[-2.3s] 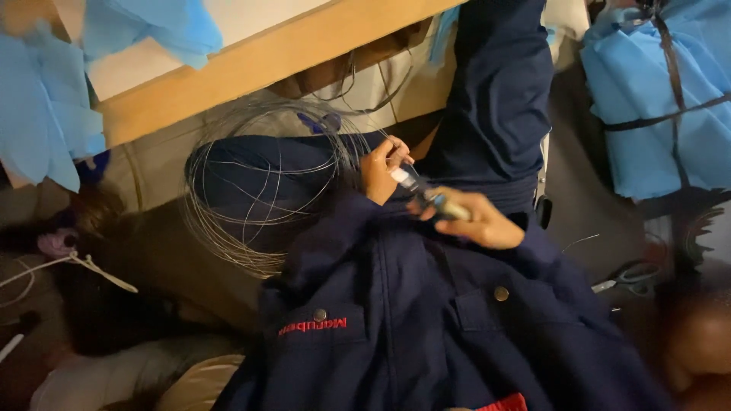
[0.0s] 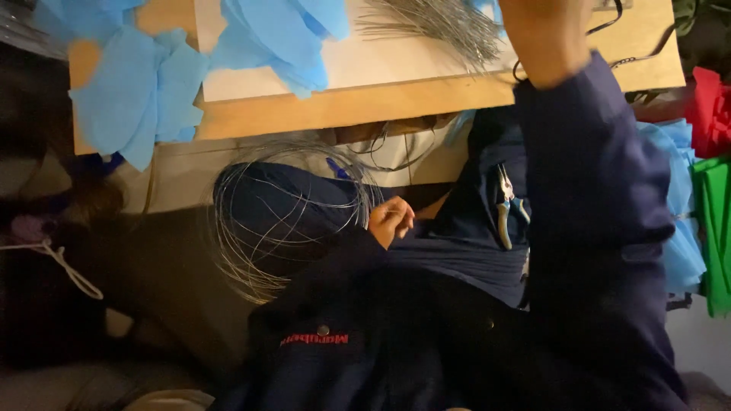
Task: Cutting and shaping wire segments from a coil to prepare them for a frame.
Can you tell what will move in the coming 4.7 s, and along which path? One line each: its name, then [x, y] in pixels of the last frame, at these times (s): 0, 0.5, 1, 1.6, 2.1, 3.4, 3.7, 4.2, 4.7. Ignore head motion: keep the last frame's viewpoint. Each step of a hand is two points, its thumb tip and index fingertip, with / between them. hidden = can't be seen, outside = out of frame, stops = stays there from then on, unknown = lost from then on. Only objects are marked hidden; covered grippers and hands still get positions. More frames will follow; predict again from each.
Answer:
coil of thin silver wire: [297, 219] [296, 220] [294, 216] [297, 213] [296, 213] [291, 213] [286, 210] [286, 214] [281, 214]
short straight wire segment: hidden [410, 179] [426, 173] [445, 166] [417, 177] [377, 195] [388, 209] [361, 189] [392, 221]
left hand: [404, 202]/[411, 214] [402, 179]/[408, 177] [313, 212]/[315, 214] [325, 255]/[323, 252] [331, 257]/[333, 255] [345, 257]/[340, 256] [326, 249]/[323, 250] [324, 258]/[324, 253] [313, 253]/[308, 256]

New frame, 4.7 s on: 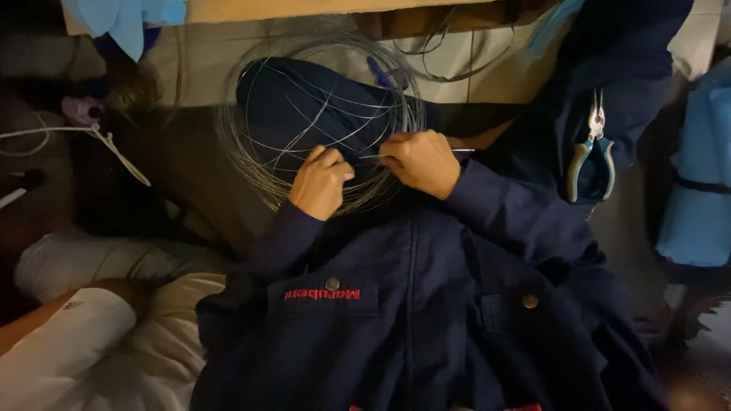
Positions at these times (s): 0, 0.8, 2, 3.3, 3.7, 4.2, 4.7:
coil of thin silver wire: [322, 126] [326, 130] [339, 130] [364, 143] [384, 152] [379, 157] [359, 149]
short straight wire segment: [448, 151] [478, 141] hidden hidden [678, 141] [682, 131] [638, 114]
left hand: [353, 175]/[348, 176] [298, 175]/[295, 180] [374, 171]/[371, 171] [487, 149]/[510, 152] [598, 207]/[611, 226] [590, 181]/[590, 192] [545, 150]/[556, 160]
right hand: [388, 164]/[387, 155] [421, 147]/[419, 141] [393, 160]/[393, 158] [576, 141]/[584, 106] [615, 183]/[632, 139] [606, 156]/[648, 122] [589, 110]/[602, 88]

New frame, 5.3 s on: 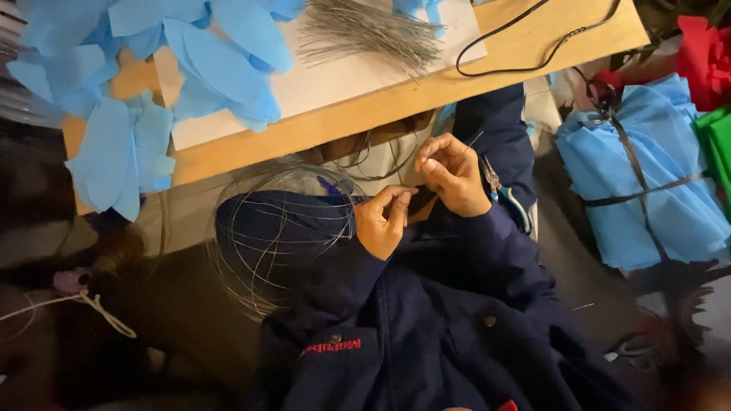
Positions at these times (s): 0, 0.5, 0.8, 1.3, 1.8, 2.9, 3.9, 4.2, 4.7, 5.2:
coil of thin silver wire: [291, 234] [292, 237] [294, 238] [295, 245] [300, 232] [316, 241] [306, 235] [298, 234] stops
short straight wire segment: [460, 154] [474, 173] [480, 176] [493, 167] [541, 173] [568, 164] hidden hidden [519, 148] hidden
left hand: [405, 190]/[417, 195] [392, 173]/[392, 182] [402, 175]/[398, 185] [386, 195]/[379, 199] [337, 246]/[333, 248] [420, 180]/[411, 185] [368, 222]/[362, 228] [407, 186]/[403, 184] [397, 190]/[413, 175] [408, 193]/[417, 178]
right hand: [427, 161]/[429, 151] [432, 162]/[437, 162] [433, 166]/[440, 167] [448, 154]/[457, 159] [498, 158]/[514, 158] [525, 141]/[533, 146] [561, 133]/[576, 132] [517, 129]/[528, 132] [487, 129]/[495, 129] [457, 138]/[463, 136]

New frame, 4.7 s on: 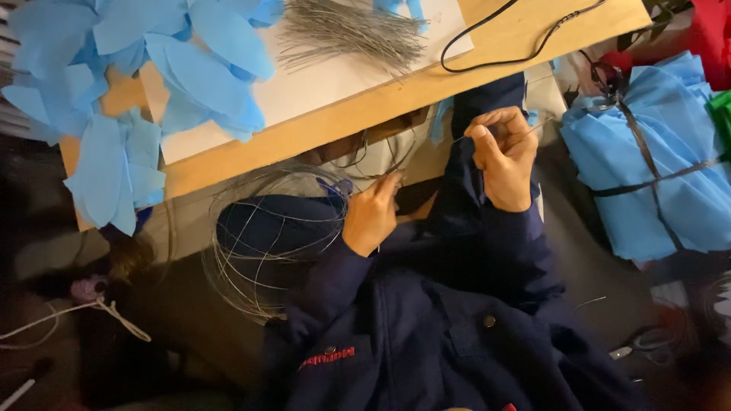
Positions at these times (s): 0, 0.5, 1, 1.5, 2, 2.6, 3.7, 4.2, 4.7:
short straight wire segment: [512, 142] hidden hidden hidden hidden [393, 166] [393, 172] stops
left hand: [388, 191]/[404, 175] [401, 193]/[409, 178] [390, 175]/[390, 175] [377, 179]/[379, 172] [393, 183]/[398, 176] [389, 182]/[393, 176] [388, 187]/[391, 183] stops
right hand: [477, 124]/[485, 123] [447, 135]/[454, 132] [412, 159]/[411, 146] [424, 153]/[428, 120] [415, 146]/[418, 122] [401, 160]/[399, 151] [396, 166]/[397, 163] stops

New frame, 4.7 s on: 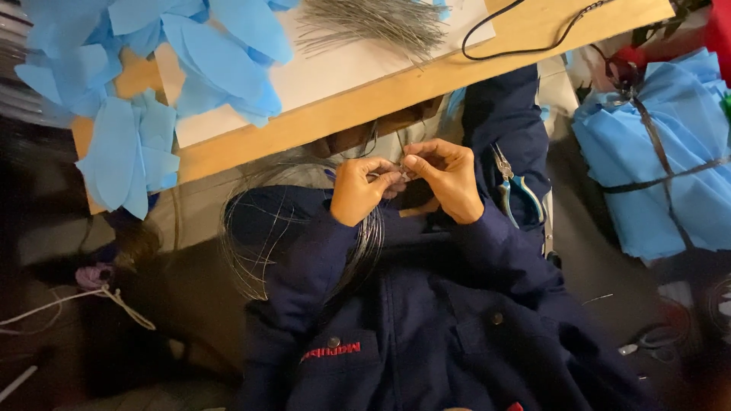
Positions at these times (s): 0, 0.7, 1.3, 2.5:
left hand: [399, 176]/[400, 174] [398, 176]/[400, 175] [388, 173]/[390, 178] [322, 128]/[327, 128]
right hand: [405, 158]/[407, 150] [404, 159]/[407, 153] [396, 145]/[401, 142] [459, 178]/[446, 165]

